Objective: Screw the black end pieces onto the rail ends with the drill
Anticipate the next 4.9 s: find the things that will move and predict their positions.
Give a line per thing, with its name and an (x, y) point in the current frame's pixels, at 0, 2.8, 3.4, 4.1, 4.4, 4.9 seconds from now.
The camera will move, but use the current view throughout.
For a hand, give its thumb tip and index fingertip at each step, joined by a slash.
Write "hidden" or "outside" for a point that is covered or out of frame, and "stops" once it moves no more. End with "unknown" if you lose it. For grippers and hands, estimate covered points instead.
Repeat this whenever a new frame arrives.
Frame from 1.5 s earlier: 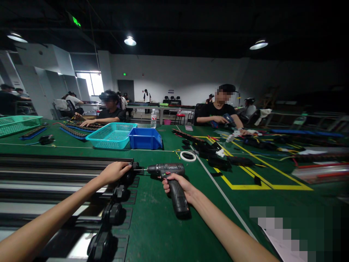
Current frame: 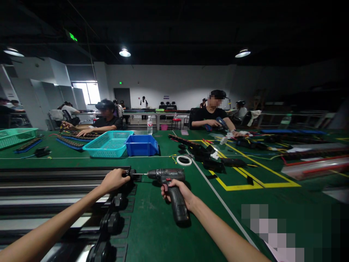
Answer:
cordless drill: (171, 182) (170, 192) stops
left hand: (130, 177)/(127, 179) (114, 177)/(114, 177) stops

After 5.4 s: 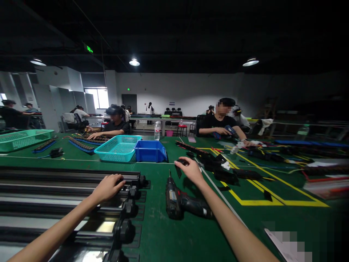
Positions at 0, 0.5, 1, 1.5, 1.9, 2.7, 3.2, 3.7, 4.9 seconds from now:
black end piece: (182, 164) (183, 168) (183, 169) (184, 169) (184, 168) (183, 169) (184, 169) (185, 164) (160, 228)
right hand: (177, 163)/(179, 160) (180, 167)/(180, 163) (180, 168)/(181, 164) (181, 168)/(182, 165) (180, 168)/(182, 165) (180, 169)/(181, 165) (180, 168)/(182, 165) (182, 160)/(184, 157) (145, 185)/(146, 184)

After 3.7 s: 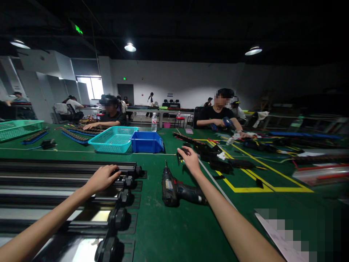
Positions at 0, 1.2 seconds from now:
black end piece: (182, 154) (155, 216)
right hand: (179, 150)/(181, 148) (141, 175)/(142, 174)

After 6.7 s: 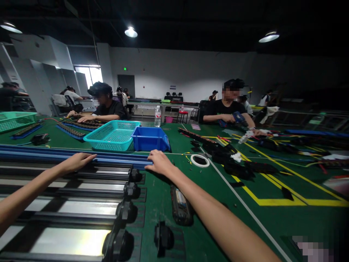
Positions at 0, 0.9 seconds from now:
long blue rail: (76, 157) (64, 159)
right hand: (146, 168)/(148, 162) (139, 168)/(133, 165)

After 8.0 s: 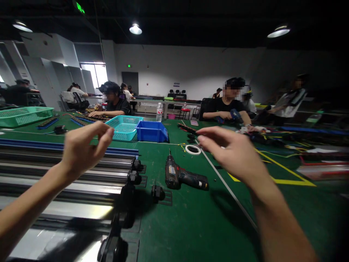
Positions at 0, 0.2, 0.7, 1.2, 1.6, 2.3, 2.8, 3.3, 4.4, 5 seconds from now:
black end piece: (159, 194) (159, 194) (156, 189) (151, 153) (143, 155) stops
left hand: (105, 138)/(107, 134) (118, 147)/(118, 141) (112, 151)/(111, 154) (112, 151)/(111, 155) (113, 151)/(111, 156) (113, 151)/(108, 158) (113, 151)/(109, 158) stops
right hand: (203, 141)/(199, 135) (182, 172)/(180, 165) (156, 199)/(160, 192) (150, 153)/(151, 154) (142, 158)/(143, 157) (140, 158)/(142, 157) (140, 157)/(142, 157) (140, 158)/(142, 157) (186, 154)/(185, 153) (171, 144)/(170, 145)

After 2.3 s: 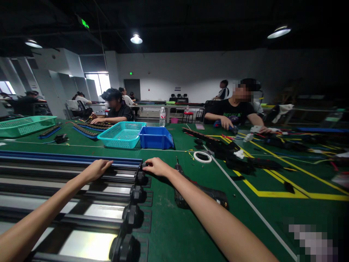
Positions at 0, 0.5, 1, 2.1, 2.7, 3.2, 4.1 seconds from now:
right hand: (144, 169)/(145, 168) (143, 169)/(146, 169) (144, 170)/(146, 169) (195, 163)/(194, 162) (177, 152)/(176, 153) (177, 156)/(176, 156) (176, 155)/(176, 157)

